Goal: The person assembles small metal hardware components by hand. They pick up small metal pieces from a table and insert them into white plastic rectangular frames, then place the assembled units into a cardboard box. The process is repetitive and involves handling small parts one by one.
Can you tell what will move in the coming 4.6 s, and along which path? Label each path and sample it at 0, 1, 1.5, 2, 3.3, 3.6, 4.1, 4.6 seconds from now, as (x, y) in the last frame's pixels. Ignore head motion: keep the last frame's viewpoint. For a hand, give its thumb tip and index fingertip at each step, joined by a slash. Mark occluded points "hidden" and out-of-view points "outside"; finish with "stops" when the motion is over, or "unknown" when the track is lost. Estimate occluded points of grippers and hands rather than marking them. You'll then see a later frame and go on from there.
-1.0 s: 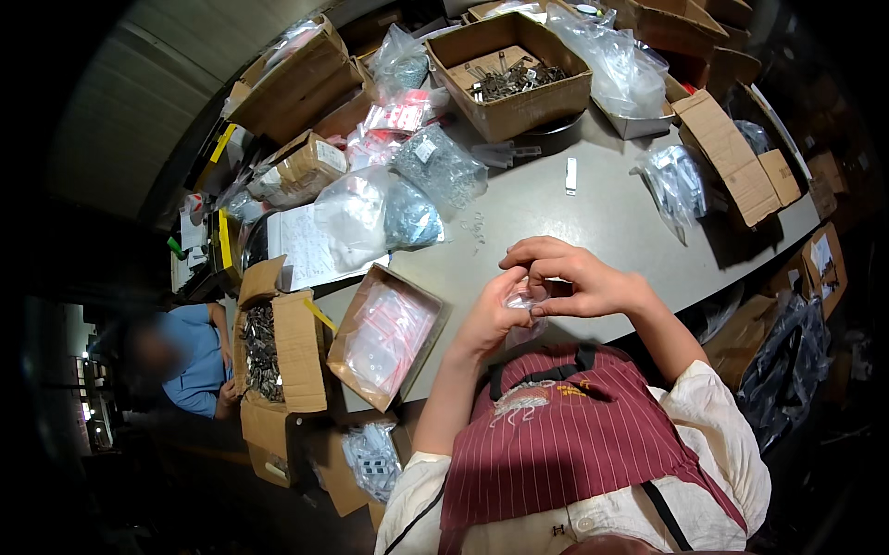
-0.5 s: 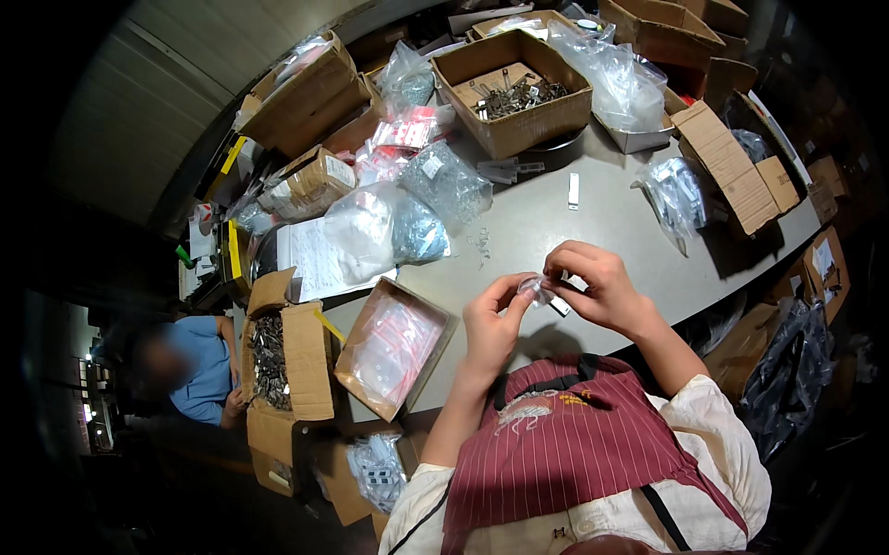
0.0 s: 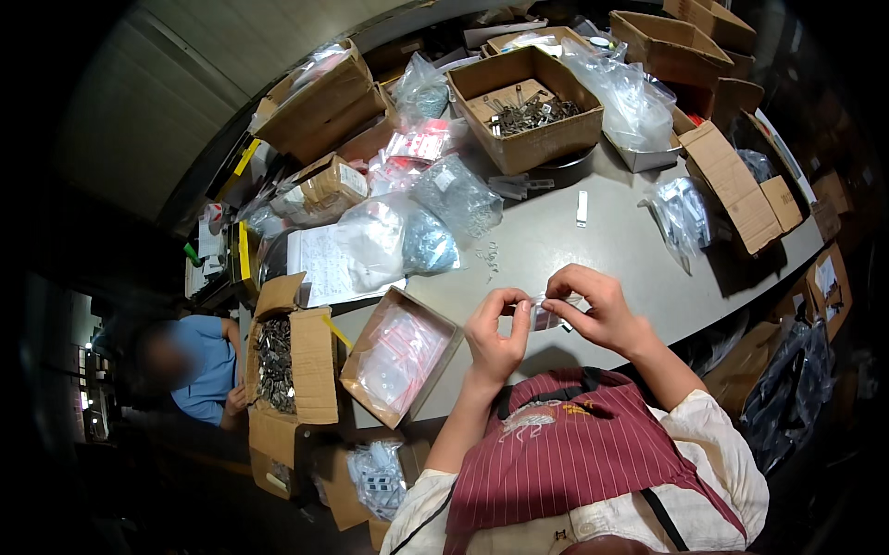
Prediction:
small clear plastic bag with metal hardware: (542, 314) (446, 392) (385, 447) (391, 464) hidden hidden hidden hidden
left hand: (523, 303)/(521, 298) (442, 376)/(436, 378) (372, 451)/(369, 451) (379, 467)/(376, 467) (420, 476)/(397, 490) (418, 475)/(402, 490) (384, 450)/(370, 442) (405, 348)/(393, 330)
right hand: (551, 305)/(554, 294) (466, 379)/(452, 369) (408, 435)/(391, 427) (419, 455)/(398, 445) (443, 307)/(423, 292) (434, 329)/(405, 309) (408, 322)/(405, 315) (432, 334)/(424, 313)

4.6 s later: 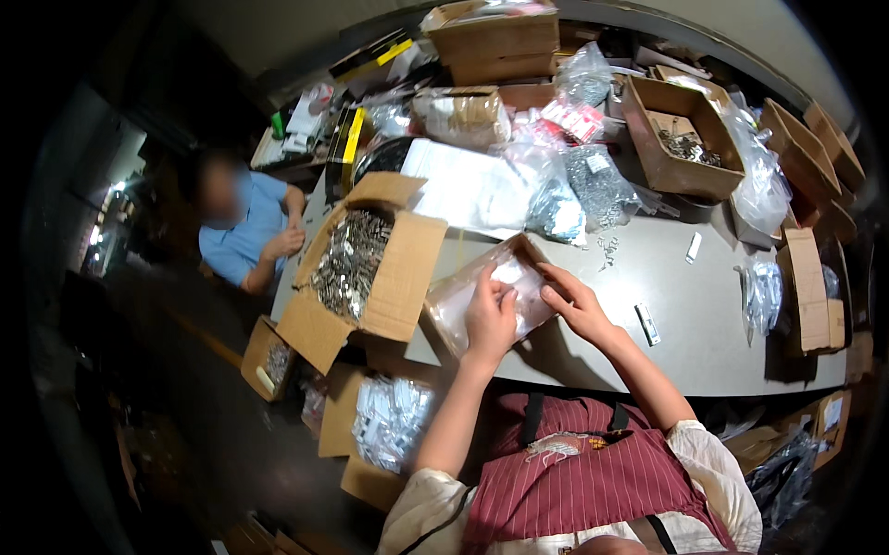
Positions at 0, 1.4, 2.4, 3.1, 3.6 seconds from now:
left hand: (509, 296)/(505, 274) (604, 319)/(601, 312) (601, 334)/(603, 318) stops
right hand: (545, 294)/(539, 271) (615, 337)/(609, 318) (623, 286)/(623, 268) (612, 272)/(613, 267) (623, 264)/(626, 261)

